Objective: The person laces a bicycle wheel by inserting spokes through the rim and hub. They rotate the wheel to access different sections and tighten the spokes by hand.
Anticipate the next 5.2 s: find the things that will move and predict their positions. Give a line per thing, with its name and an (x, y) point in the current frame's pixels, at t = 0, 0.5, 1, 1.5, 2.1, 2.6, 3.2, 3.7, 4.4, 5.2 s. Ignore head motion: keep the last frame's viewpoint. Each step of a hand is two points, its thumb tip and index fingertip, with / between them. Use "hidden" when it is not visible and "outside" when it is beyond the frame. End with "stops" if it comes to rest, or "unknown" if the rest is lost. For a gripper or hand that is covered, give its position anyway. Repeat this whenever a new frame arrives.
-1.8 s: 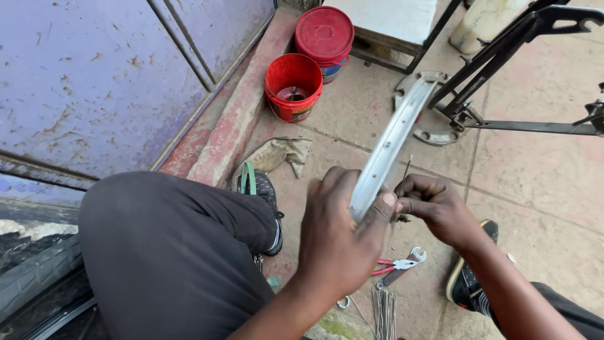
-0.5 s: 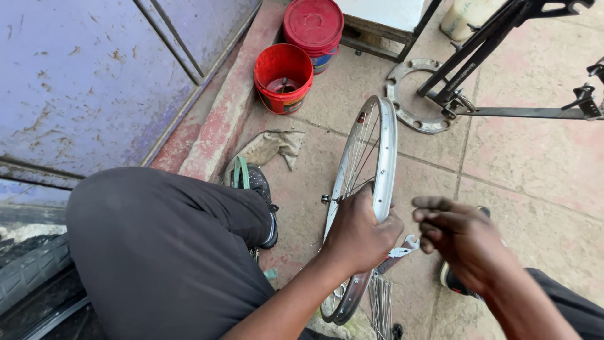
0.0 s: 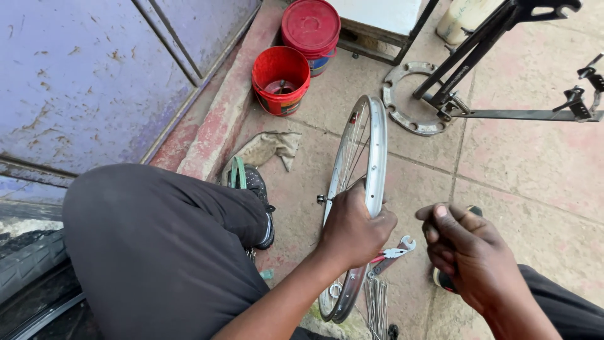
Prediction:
silver spoked bicycle wheel: (353, 206) (357, 205) (356, 201) (359, 203) (359, 203) (358, 203) (359, 205) (358, 205) (365, 209) (364, 208)
left hand: (383, 212)/(378, 206) (389, 225)/(386, 218) (389, 220)/(384, 214) (392, 222)/(391, 212) (392, 221)/(388, 219) (392, 222)/(386, 216) (395, 218)/(386, 210) (398, 213)/(389, 208) (382, 211)/(405, 195) (390, 202)/(396, 200)
right hand: (442, 209)/(422, 216) (390, 175)/(378, 171) (399, 165)/(391, 177) (401, 167)/(397, 180) (400, 170)/(392, 180) (418, 172)/(404, 157) (424, 195)/(411, 188) (402, 213)/(393, 206) (402, 213)/(407, 207) (398, 207)/(403, 197)

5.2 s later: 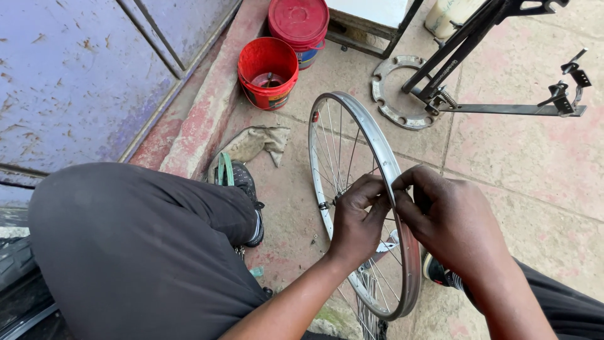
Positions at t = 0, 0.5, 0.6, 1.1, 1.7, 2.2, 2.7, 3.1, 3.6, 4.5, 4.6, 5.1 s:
silver spoked bicycle wheel: (363, 205) (362, 204) (365, 202) (368, 196) (358, 192) (328, 179) (363, 183) (341, 196) (331, 184) stops
left hand: (390, 199)/(397, 197) (388, 193)/(391, 179) (394, 188)/(399, 185) (401, 172)/(404, 166) (398, 169)/(401, 168) (391, 170)/(394, 166) (396, 178)/(413, 165) (395, 175)/(394, 178) (385, 167)/(389, 166) stops
right hand: (400, 205)/(404, 194) (404, 196)/(405, 182) (411, 190)/(410, 180) (420, 167)/(415, 165) (416, 169)/(414, 163) (410, 172)/(405, 169) (393, 191)/(394, 187) (403, 176)/(399, 174) (404, 170)/(400, 166) (404, 164)/(401, 161) stops

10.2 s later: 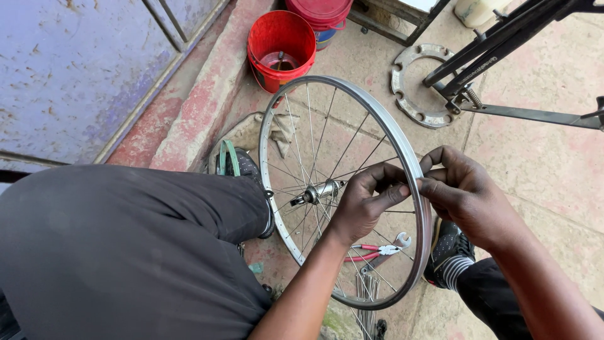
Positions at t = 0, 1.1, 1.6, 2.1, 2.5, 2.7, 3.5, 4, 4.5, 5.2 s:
silver spoked bicycle wheel: (343, 192) (344, 193) (344, 194) (344, 195) (344, 195) (344, 196) (344, 196) (345, 197) (344, 197) (383, 218)
left hand: (407, 191)/(408, 187) (403, 190)/(408, 180) (404, 180)/(411, 186) (402, 186)/(411, 186) (402, 187)/(410, 185) (402, 179)/(409, 196) stops
right hand: (419, 183)/(421, 178) (420, 209)/(421, 194) (414, 209)/(434, 183) (412, 210)/(427, 189) (412, 210)/(427, 190) (410, 212)/(424, 190) (410, 210)/(425, 189) (410, 209)/(424, 191) (412, 208)/(425, 189) (410, 207)/(418, 219)

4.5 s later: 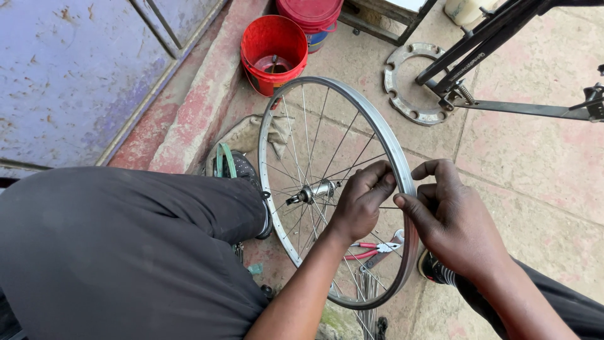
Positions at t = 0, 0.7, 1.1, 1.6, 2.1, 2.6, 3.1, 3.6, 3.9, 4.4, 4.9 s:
silver spoked bicycle wheel: (338, 193) (374, 210) (369, 219) stops
left hand: (391, 177)/(402, 184) (389, 175)/(405, 173) (375, 182)/(395, 170) (376, 182)/(392, 173) (384, 184)/(396, 181) (386, 182)/(398, 187) (390, 186)/(395, 178) (386, 184)/(400, 178) (384, 185)/(400, 183) (384, 182)/(402, 181) (384, 183)/(403, 177)
right hand: (403, 200)/(415, 182) (398, 198)/(407, 210) (398, 203)/(405, 204) (391, 201)/(420, 184) (394, 200)/(420, 194) (396, 202)/(409, 180) stops

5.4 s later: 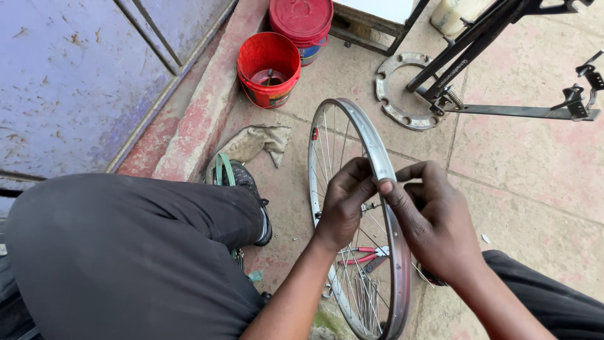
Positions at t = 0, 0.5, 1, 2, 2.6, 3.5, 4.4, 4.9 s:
silver spoked bicycle wheel: (359, 218) (363, 214) (360, 211) (354, 223) (339, 218) (358, 207) (367, 210) (363, 209)
small metal spoke nipple: hidden hidden hidden hidden hidden hidden (425, 176) (406, 175)
left hand: (378, 181)/(382, 172) (380, 180)/(390, 174) (374, 173)/(390, 160) (361, 148)/(336, 152) (366, 188)/(362, 159) (391, 200)/(392, 185) (408, 215)/(407, 184) (403, 214)/(406, 187)
right hand: (386, 186)/(395, 186) (391, 204)/(387, 228) (389, 207)/(380, 225) (361, 237)/(371, 254) (460, 191)/(440, 174) (443, 177)/(437, 173) (435, 183)/(424, 176) (415, 182)/(407, 178)

